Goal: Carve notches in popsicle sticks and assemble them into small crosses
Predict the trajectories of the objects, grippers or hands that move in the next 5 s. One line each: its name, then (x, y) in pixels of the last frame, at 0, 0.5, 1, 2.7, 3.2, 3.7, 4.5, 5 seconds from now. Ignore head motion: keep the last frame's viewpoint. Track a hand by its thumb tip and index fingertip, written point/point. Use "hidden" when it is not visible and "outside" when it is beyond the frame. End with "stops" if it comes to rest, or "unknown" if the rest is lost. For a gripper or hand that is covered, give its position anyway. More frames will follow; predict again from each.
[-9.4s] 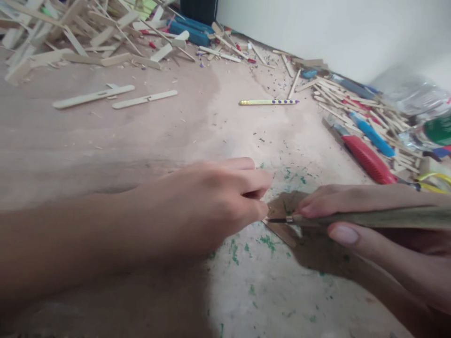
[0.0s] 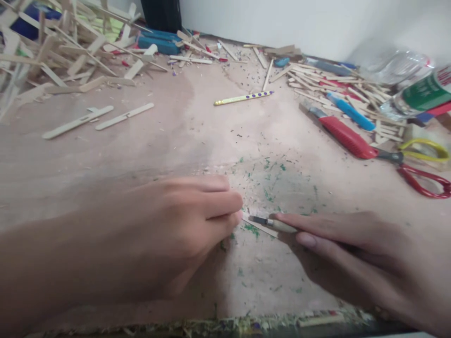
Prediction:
craft knife with pale handle: (306, 228) (307, 226) (303, 223) hidden (299, 228) stops
left hand: (219, 223)/(221, 241) (220, 226)/(227, 241) (229, 224)/(223, 242) (229, 219)/(222, 236) (227, 230)/(221, 242) (229, 234)/(211, 255) (227, 236)/(212, 257) (234, 232)/(236, 240)

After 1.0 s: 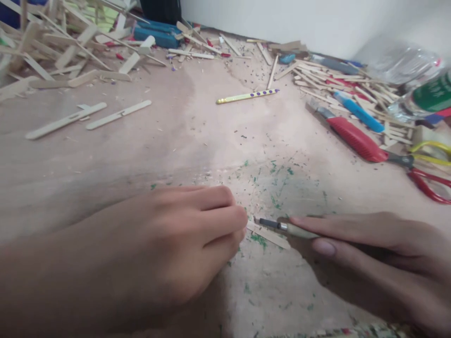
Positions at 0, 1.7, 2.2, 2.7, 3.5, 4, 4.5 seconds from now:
craft knife with pale handle: (315, 235) hidden (312, 242) (309, 241) (304, 240) (307, 240) (317, 232)
wooden popsicle stick: (258, 230) (255, 233) (258, 233) (262, 235) (261, 234) (261, 232) (262, 240)
left hand: (236, 241)/(228, 256) (236, 234)/(226, 248) (233, 244)/(225, 255) (236, 250)/(214, 271) (233, 251)/(216, 274) (240, 247)/(241, 253) (240, 233)/(252, 246)

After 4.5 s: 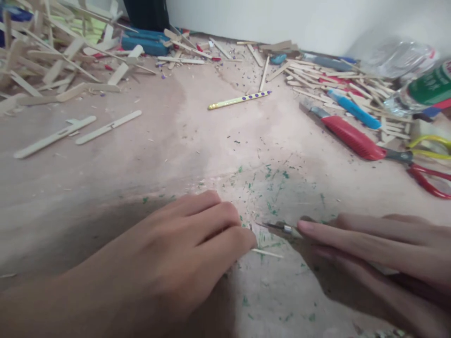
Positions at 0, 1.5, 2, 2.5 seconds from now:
craft knife with pale handle: (314, 238) hidden hidden (307, 302)
wooden popsicle stick: (256, 251) (238, 259) (246, 264) (247, 265)
left hand: (233, 245)/(247, 257) (208, 260)/(202, 291) (216, 286)/(222, 304) (240, 296)/(270, 250)

